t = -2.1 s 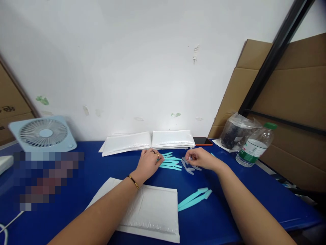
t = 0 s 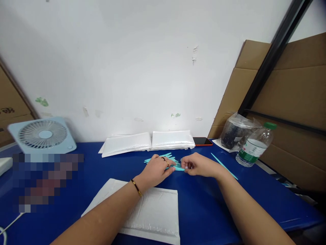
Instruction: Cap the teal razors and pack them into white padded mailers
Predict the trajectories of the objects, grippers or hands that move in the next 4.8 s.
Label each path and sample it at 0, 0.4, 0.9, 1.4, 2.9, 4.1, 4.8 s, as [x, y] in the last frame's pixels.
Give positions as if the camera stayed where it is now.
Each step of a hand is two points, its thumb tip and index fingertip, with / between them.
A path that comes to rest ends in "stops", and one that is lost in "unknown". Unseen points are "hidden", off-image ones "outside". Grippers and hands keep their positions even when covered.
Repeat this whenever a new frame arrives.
teal razor: hidden [171, 155] [170, 156] [171, 157] [173, 179] stops
left hand: [174, 165]/[174, 166] [165, 156]/[163, 163] [164, 158]/[164, 159] [165, 159]/[165, 159] [167, 169]/[164, 172] [163, 163]/[162, 161] [163, 162]/[161, 164]
right hand: [193, 172]/[188, 171] [194, 161]/[191, 159] [191, 173]/[190, 172] [188, 158]/[188, 159] [194, 174]/[189, 174] [197, 170]/[194, 168] [191, 164]/[188, 164]

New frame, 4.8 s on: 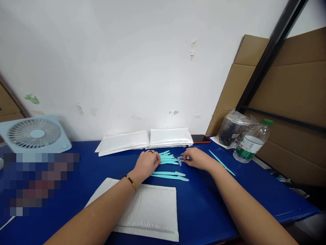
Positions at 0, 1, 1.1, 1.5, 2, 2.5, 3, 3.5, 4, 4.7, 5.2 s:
teal razor: hidden [167, 151] [167, 152] [168, 167] [167, 171] stops
left hand: [161, 161]/[159, 163] [157, 153]/[158, 157] [158, 154]/[158, 157] [165, 163]/[162, 167] [161, 163]/[161, 161] [160, 161]/[159, 162] [164, 165]/[161, 165] [161, 162]/[160, 164] [162, 164]/[162, 164] [159, 161]/[158, 161] [160, 160]/[159, 161]
right hand: [189, 162]/[186, 162] [182, 153]/[182, 151] [181, 154]/[181, 152] [181, 158]/[180, 159] [187, 161]/[182, 161] [181, 159]/[178, 158] [178, 163]/[177, 161] [182, 161]/[181, 161] [177, 162]/[176, 162] [187, 158]/[186, 159] [181, 158]/[180, 160]

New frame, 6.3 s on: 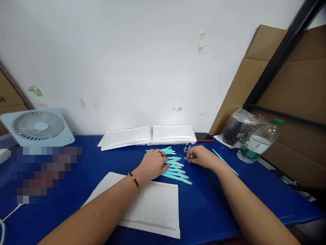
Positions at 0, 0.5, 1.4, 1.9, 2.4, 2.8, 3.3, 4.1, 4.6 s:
left hand: [170, 165]/[169, 161] [172, 165]/[172, 159] [175, 173]/[177, 165] [171, 166]/[171, 157] [174, 171]/[175, 161] [176, 172]/[176, 160] [174, 168]/[174, 158] [175, 171]/[174, 160] [171, 164]/[169, 153]
right hand: [190, 161]/[188, 160] [190, 155]/[186, 156] [183, 160]/[182, 160] [200, 156]/[199, 154] [189, 156]/[186, 155] [185, 156]/[181, 156] [183, 153]/[184, 153] [183, 157]/[182, 158] [190, 161]/[188, 159]

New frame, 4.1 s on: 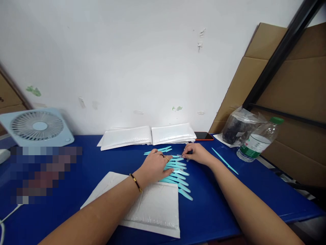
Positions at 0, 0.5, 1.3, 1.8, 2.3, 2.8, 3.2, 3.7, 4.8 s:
bunch of teal razors: hidden hidden hidden hidden hidden hidden [173, 170] [171, 169] [170, 156]
left hand: [174, 170]/[173, 159] [171, 163]/[169, 153] [174, 171]/[174, 157] [170, 161]/[168, 150] [172, 166]/[171, 153] [174, 171]/[173, 155] [165, 185]/[170, 152] [166, 179]/[167, 153] [163, 160]/[162, 157]
right hand: [183, 157]/[182, 157] [190, 160]/[188, 158] [183, 153]/[181, 154] [194, 147]/[189, 145] [189, 151]/[188, 150] [181, 153]/[179, 153] [189, 182]/[176, 148] [185, 194]/[173, 154] [172, 159]/[170, 147]

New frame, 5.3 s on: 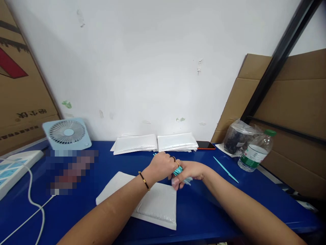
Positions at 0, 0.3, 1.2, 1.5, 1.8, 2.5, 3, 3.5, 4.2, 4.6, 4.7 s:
white padded mailer: [142, 199] [142, 199] [148, 211] [148, 194] [163, 196] [164, 193] [164, 197] [165, 200] [168, 202] stops
bunch of teal razors: [175, 170] [181, 173] [199, 168] [204, 167] [212, 166] [207, 187] [193, 192] [198, 197] [201, 196] [200, 196] hidden
left hand: [173, 165]/[172, 167] [172, 172]/[174, 158] [160, 218]/[151, 172] [150, 190]/[146, 176] [162, 206]/[163, 191] [173, 209]/[178, 177] [180, 218]/[181, 183] [141, 183]/[139, 168] [136, 187]/[138, 175] unknown
right hand: [176, 182]/[173, 179] [178, 187]/[182, 185] [198, 184]/[202, 183] [204, 182]/[207, 182] [210, 179]/[214, 180] [222, 191]/[217, 189] [199, 197]/[185, 181] [222, 175]/[204, 167] [204, 191]/[199, 182] [205, 201]/[197, 195] [203, 201]/[196, 195]

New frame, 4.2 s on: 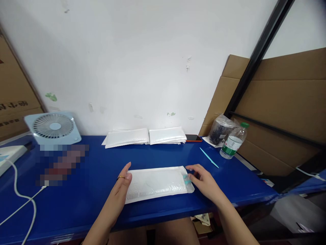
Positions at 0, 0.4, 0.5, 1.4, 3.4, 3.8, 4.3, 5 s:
white padded mailer: [157, 184] [157, 184] [157, 183] [159, 183] [165, 131] [166, 132] [169, 131] [169, 131]
white padded mailer: [127, 137] [127, 137] [127, 137] [127, 137] [127, 137] [127, 137] [126, 137] [139, 167]
right hand: [188, 174]/[185, 168] [189, 183]/[183, 178] [187, 183]/[182, 178] [191, 174]/[182, 170] [172, 132]/[173, 124] [162, 137]/[162, 131] [143, 137]/[141, 135] [175, 173]/[163, 164]

